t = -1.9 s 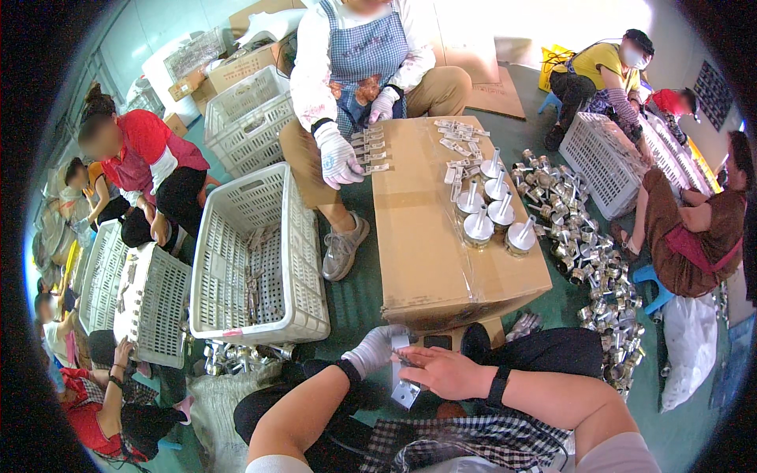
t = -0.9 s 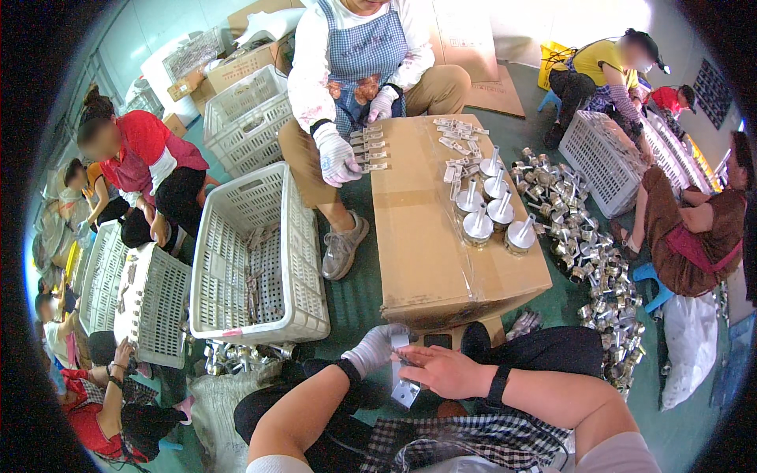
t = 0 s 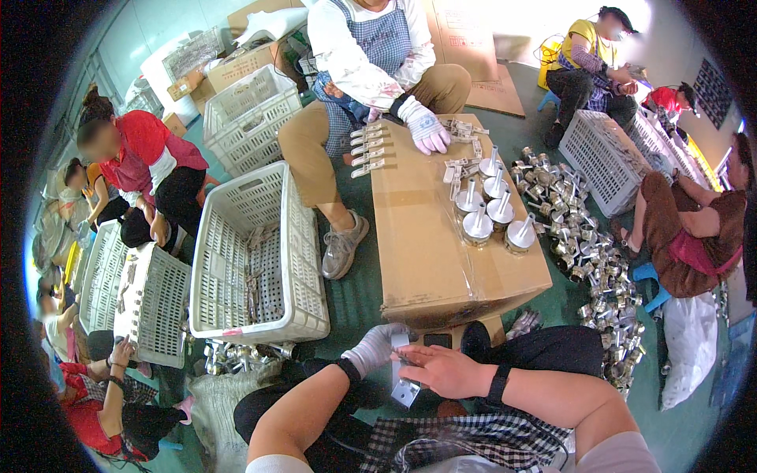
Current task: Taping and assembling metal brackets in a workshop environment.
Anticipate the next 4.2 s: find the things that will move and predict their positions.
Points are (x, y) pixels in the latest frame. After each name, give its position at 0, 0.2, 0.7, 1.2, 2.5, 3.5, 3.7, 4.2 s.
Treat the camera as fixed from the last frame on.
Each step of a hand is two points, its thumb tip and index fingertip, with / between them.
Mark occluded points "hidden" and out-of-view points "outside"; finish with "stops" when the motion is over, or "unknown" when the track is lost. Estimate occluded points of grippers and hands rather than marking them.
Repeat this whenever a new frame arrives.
serrated metal tape cutter: (408, 377) (404, 380) (406, 379) (406, 379) (407, 379) (405, 378) (431, 344) (426, 372)
left hand: (407, 364)/(408, 338) (401, 362)/(404, 339) (403, 364)/(406, 339) (403, 362)/(407, 340) (403, 362)/(406, 339) (402, 350)/(407, 339) (405, 346)/(414, 336) (402, 328)/(410, 330)
right hand: (416, 382)/(404, 374) (414, 384)/(402, 376) (415, 382)/(403, 376) (416, 383)/(403, 377) (416, 384)/(404, 377) (418, 382)/(405, 370) (421, 374)/(421, 341) (411, 392)/(420, 374)

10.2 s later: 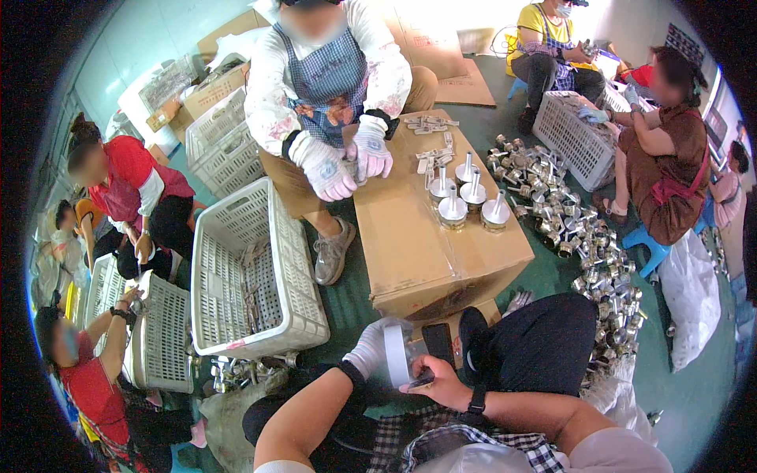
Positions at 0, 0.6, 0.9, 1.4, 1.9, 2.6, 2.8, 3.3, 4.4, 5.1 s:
white tape roll: (399, 355) (401, 357) (404, 358) (421, 369) (432, 364) (432, 363) (433, 364) (435, 362) (385, 337) (350, 243)
serrated metal tape cutter: (421, 368) (422, 369) (424, 370) (446, 373) (425, 303) (411, 300) (421, 295) (410, 308) (445, 241) (335, 338)
left hand: (396, 323)/(406, 324) (398, 325)/(409, 327) (399, 326)/(410, 329) (405, 338)/(414, 335) (425, 354)/(432, 337) (429, 351)/(432, 338) (424, 356)/(433, 338) (421, 355)/(428, 336) (378, 308)/(381, 295) (332, 216)/(341, 207)
right hand: (405, 394)/(418, 378) (406, 395)/(419, 380) (408, 398)/(422, 382) (438, 400)/(448, 384) (409, 301)/(419, 311) (396, 296)/(405, 305) (401, 296)/(410, 306) (395, 308)/(405, 310) (435, 255)/(442, 235) (343, 378)/(327, 345)

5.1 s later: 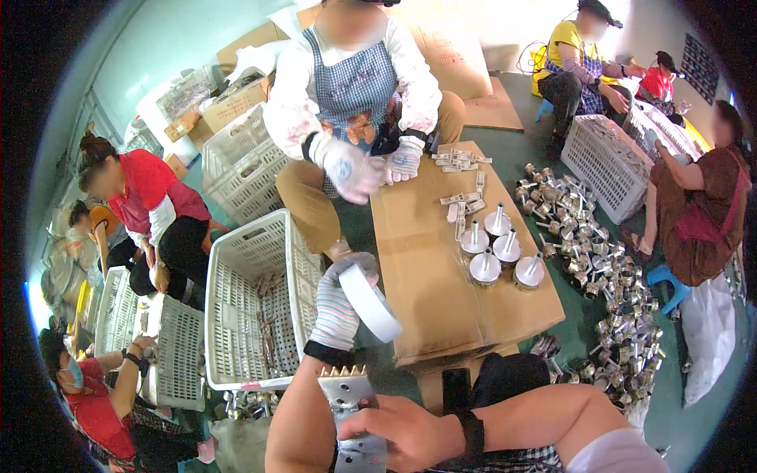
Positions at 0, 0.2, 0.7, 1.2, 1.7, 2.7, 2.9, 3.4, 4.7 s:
white tape roll: (370, 303) (379, 301) (394, 299) (395, 297) (400, 294) (426, 284) (431, 274) (440, 252) (403, 288)
serrated metal tape cutter: (354, 423) (348, 421) (353, 421) (352, 419) (354, 416) (395, 410) (402, 400) (411, 351) (419, 324)
left hand: (352, 273)/(362, 263) (368, 273)/(375, 264) (376, 266)/(387, 261) (388, 271)/(389, 259) (400, 274)/(394, 257) (405, 253)/(416, 254) (416, 252)/(423, 246) (427, 243)/(437, 240) (396, 267)/(412, 262)
right hand: (360, 458)/(345, 434) (354, 455)/(339, 431) (360, 452)/(345, 430) (361, 448)/(344, 428) (366, 444)/(345, 425) (388, 454)/(371, 425) (407, 436)/(403, 400) (405, 383)/(403, 359) (421, 323)/(416, 331)

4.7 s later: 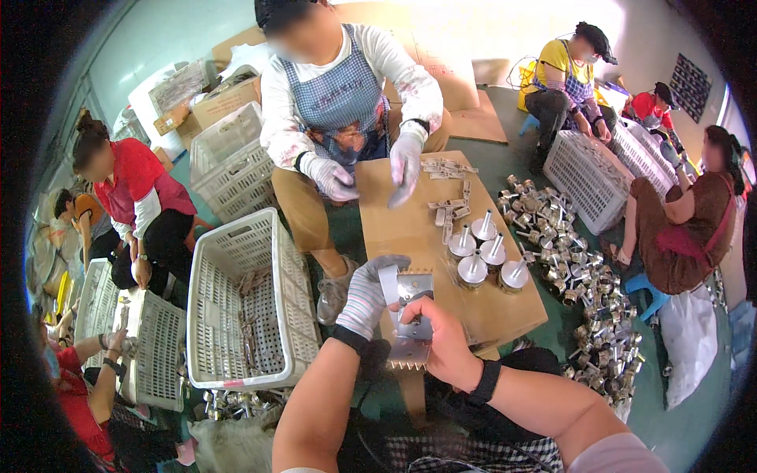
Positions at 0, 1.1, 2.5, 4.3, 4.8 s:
white tape roll: (392, 287) (394, 387) (405, 389) (379, 395) (379, 395)
serrated metal tape cutter: (412, 319) (411, 447) (413, 431) (392, 424) (392, 422)
left hand: (385, 266)/(401, 262) (394, 356)/(401, 350) (400, 374)/(412, 376) (376, 371)/(387, 373) (377, 368)/(388, 368)
right hand: (413, 318)/(408, 326) (411, 454)/(404, 450) (407, 456)/(404, 447) (383, 469)/(379, 464) outside/(378, 467)

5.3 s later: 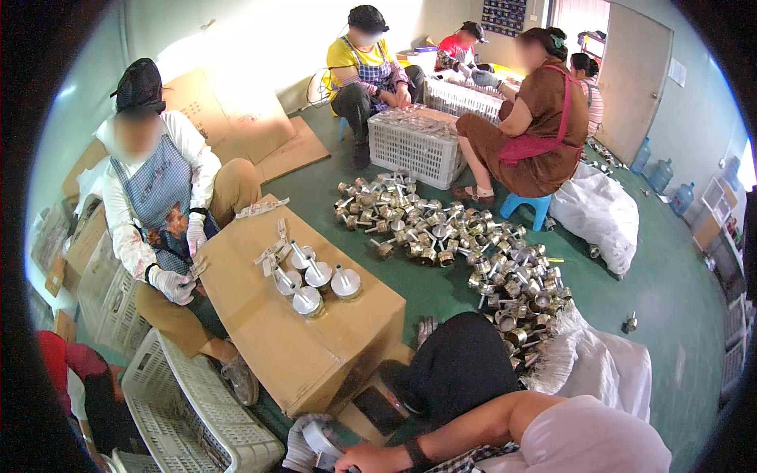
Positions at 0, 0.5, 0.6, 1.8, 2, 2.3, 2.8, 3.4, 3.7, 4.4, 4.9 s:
white tape roll: (323, 441) (325, 442) (326, 442) (333, 439) stops
serrated metal tape cutter: (335, 466) (342, 468) (343, 468) (357, 472) stops
left hand: (307, 422)/(320, 420) (310, 426)/(320, 421) (311, 426)/(320, 422) (326, 420)/(334, 420) (326, 420)/(333, 420) (323, 419)/(333, 418) (324, 420)/(334, 418) (329, 420)/(336, 415) (324, 416)/(336, 413) stops

